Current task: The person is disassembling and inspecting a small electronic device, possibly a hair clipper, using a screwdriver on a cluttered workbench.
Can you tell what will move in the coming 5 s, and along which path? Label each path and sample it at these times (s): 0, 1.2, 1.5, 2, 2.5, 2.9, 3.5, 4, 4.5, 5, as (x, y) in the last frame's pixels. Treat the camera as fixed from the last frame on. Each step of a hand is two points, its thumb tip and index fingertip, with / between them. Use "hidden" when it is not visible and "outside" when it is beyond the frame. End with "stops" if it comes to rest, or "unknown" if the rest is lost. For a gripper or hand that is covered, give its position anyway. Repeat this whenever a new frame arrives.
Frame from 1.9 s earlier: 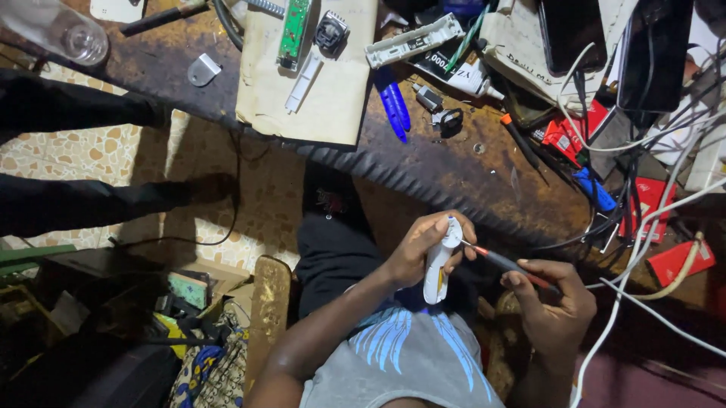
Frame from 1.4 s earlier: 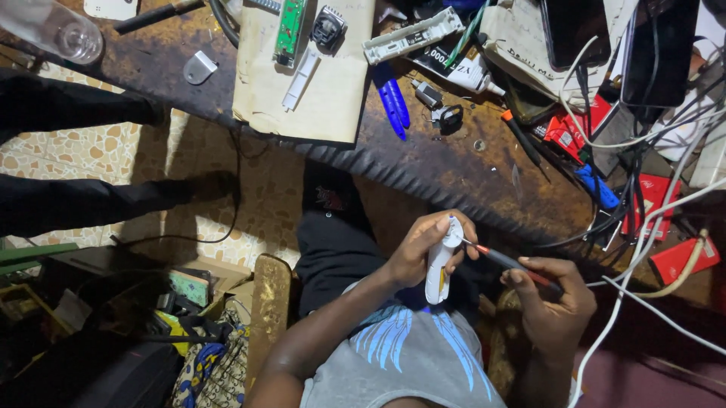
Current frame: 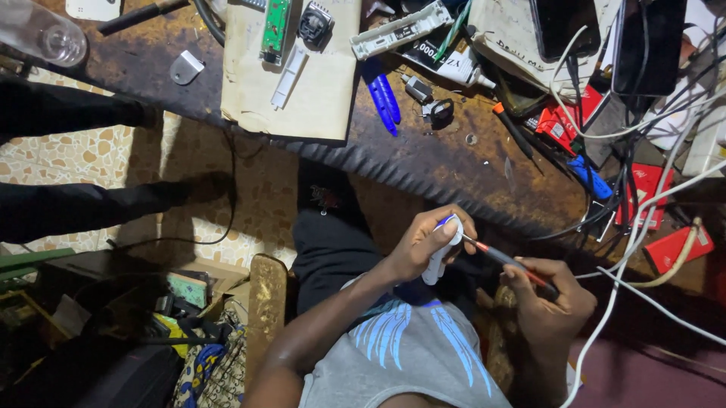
white and blue hair clipper body: (441, 249) (443, 236) (445, 230) (446, 223) (445, 218) stops
red and black screwdriver: (509, 263) (506, 259) (506, 258) (503, 254) (500, 249) (497, 247) (493, 241) (492, 237) (490, 234) (488, 232)
left hand: (456, 222)/(472, 236) (464, 236)/(467, 234) (465, 231)/(468, 231) (467, 227)/(468, 225) (466, 223)/(466, 221) (464, 221)/(469, 217) stops
right hand: (510, 263)/(523, 263) (509, 255)/(516, 256) (509, 256)/(514, 254) (506, 254)/(510, 250) (500, 259)/(516, 244) (507, 258)/(510, 239) (501, 242)/(499, 240) (486, 241)/(487, 226) (482, 239)/(483, 221) (486, 232)/(485, 221)

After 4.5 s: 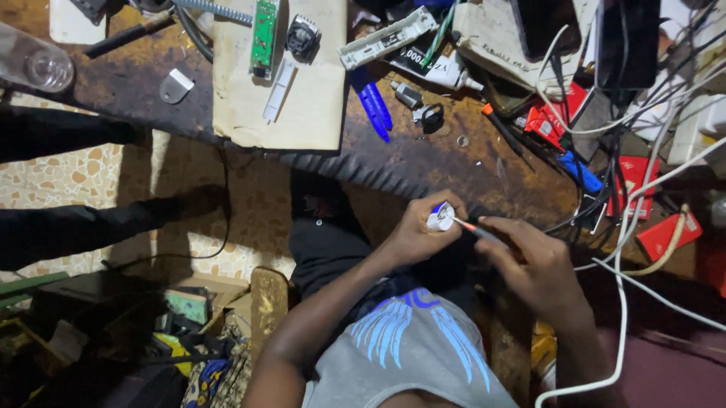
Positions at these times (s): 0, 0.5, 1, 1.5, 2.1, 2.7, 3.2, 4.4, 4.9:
white and blue hair clipper body: (440, 220) (440, 219) (440, 220) (440, 219) (439, 219) (454, 236) (472, 256) (448, 285) (401, 263)
red and black screwdriver: (485, 236) (484, 233) (482, 236) (483, 239) (487, 240) (479, 261) (489, 279) (479, 314) (500, 267)
left hand: (461, 223)/(465, 215) (460, 222)/(464, 216) (459, 224)/(464, 215) (461, 223)/(464, 216) (461, 222)/(464, 216) (432, 206)/(464, 193) (457, 259)/(489, 246) (425, 310)/(471, 306) (371, 242)/(420, 269)
right hand: (478, 241)/(478, 223) (481, 234)/(480, 223) (482, 235)/(477, 232) (477, 239)/(472, 233) (475, 240)/(472, 227) (443, 254)/(470, 237) (460, 268)/(473, 270) (460, 293)/(472, 286) (506, 274)/(500, 255)

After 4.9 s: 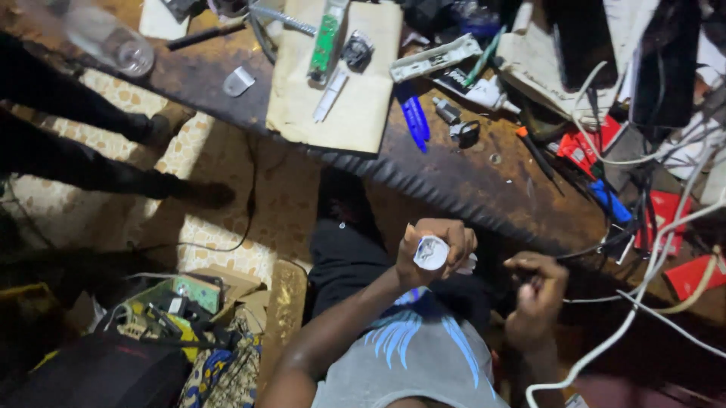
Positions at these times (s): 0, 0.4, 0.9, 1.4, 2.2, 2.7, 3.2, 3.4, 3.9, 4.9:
white and blue hair clipper body: (433, 254) (418, 258) (414, 207) (413, 171) (400, 187) (412, 187) (456, 183) (458, 184) (460, 170) (409, 168)
red and black screwdriver: (524, 278) (532, 218) (490, 137) (540, 147) (468, 111) (492, 146) (549, 180) (557, 155) (576, 165) (551, 155)
small silver motor: (447, 110) (447, 110) (447, 110) (447, 110) (451, 97) (472, 130) (489, 105) (489, 105) (495, 107) (447, 120)
black and metal clipper blade assembly: (465, 133) (465, 133) (467, 133) (508, 147) (511, 139) (511, 139) (511, 139) (511, 139) (534, 165) (508, 153)
left hand: (408, 229)/(450, 263) (392, 206)/(429, 238) (425, 176)/(436, 142) (411, 127)/(447, 122) (396, 150)/(417, 169) (420, 149)/(435, 142) (485, 152)/(483, 129) (483, 145)/(477, 121) (481, 124)/(484, 105) (414, 117)/(436, 111)
right hand: (530, 284)/(525, 268) (518, 220)/(529, 208) (465, 145)/(478, 115) (515, 157)/(531, 132) (452, 117)/(466, 94) (471, 151)/(484, 129) (529, 172)/(540, 157) (528, 153)/(549, 128) (538, 170)/(559, 144) (521, 161)/(541, 127)

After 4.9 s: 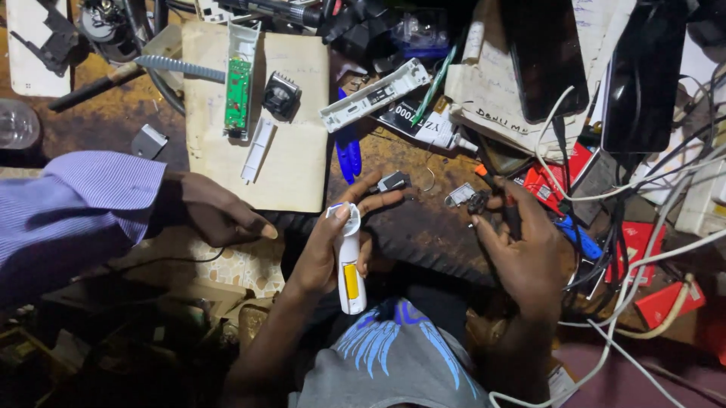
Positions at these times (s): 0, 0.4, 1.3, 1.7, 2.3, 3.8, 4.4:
white and blue hair clipper body: (348, 258) (355, 258) (409, 297) (415, 306) (404, 300) (341, 264) (346, 265)
red and black screwdriver: (510, 213) (510, 213) (444, 315) (447, 337) (485, 327) (420, 245) (412, 249)
left hand: (344, 209)/(379, 175) (347, 216)/(376, 170) (401, 258)/(433, 287) (395, 277)/(438, 298) (378, 269)/(419, 272) (352, 259)/(356, 248) (357, 255)/(360, 250)
right hand: (479, 218)/(498, 181) (470, 218)/(492, 180) (450, 326)/(439, 300) (451, 351)/(444, 313) (482, 340)/(485, 311) (402, 232)/(410, 228) (398, 234)/(402, 230)

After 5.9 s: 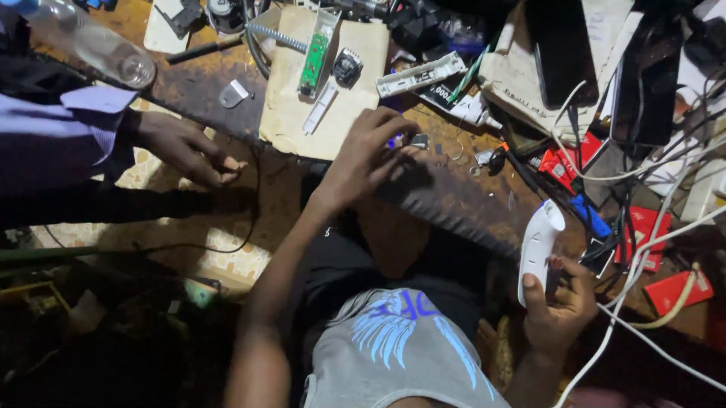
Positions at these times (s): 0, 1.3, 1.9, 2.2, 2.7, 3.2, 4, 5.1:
white and blue hair clipper body: (538, 252) (535, 262) (535, 264) (522, 245) (530, 247) (528, 233) (476, 212) (489, 238)
red and black screwdriver: (554, 275) (551, 289) (550, 289) (543, 268) (554, 270) (549, 256) (534, 214) (510, 231)
left hand: (413, 148)/(417, 130) (460, 149)/(480, 129) (440, 138)/(488, 95) (505, 153)/(509, 132) (517, 126)/(507, 132) (528, 176)/(526, 145) (494, 185)/(500, 195) (503, 204)/(507, 209)
right hand: (531, 275)/(553, 263) (529, 284)/(548, 273) (530, 287)/(548, 275) (513, 267)/(536, 253) (520, 264)/(543, 252) (515, 252)/(546, 239) (506, 208)/(519, 205) (498, 210)/(507, 214)

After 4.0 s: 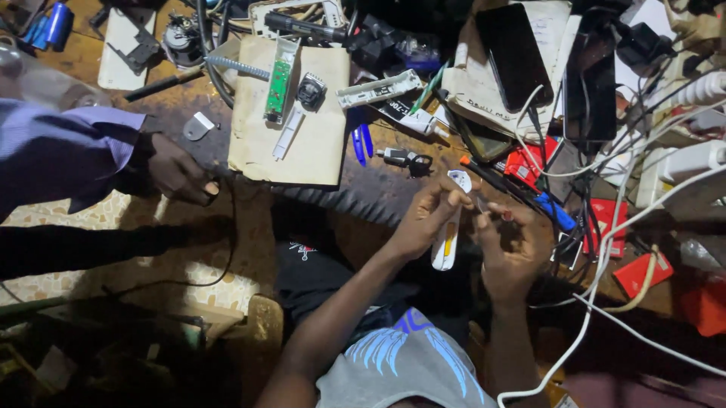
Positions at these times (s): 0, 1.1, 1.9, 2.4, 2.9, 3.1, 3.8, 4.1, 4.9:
white and blue hair clipper body: (450, 221) (466, 245) (461, 230) (470, 233) (470, 230) (469, 232) (472, 234) (472, 234) (460, 227)
red and black screwdriver: (505, 218) (484, 236) (492, 226) (497, 228) (496, 224) (495, 225) (497, 223) (498, 222) (490, 203)
left hand: (464, 195)/(471, 203) (475, 210)/(479, 215) (467, 247)/(461, 196) (474, 246)/(467, 206) (476, 242)/(469, 203) (479, 246)/(472, 207) (481, 253)/(468, 212) (480, 252)/(469, 211) (465, 228)/(469, 189)
right hand: (478, 215)/(490, 210) (471, 217)/(479, 220) (459, 234)/(466, 232) (467, 242)/(474, 237) (462, 237)/(472, 231) (470, 244)/(478, 237) (475, 246)/(479, 245) (476, 247)/(478, 245) (458, 229)/(477, 216)

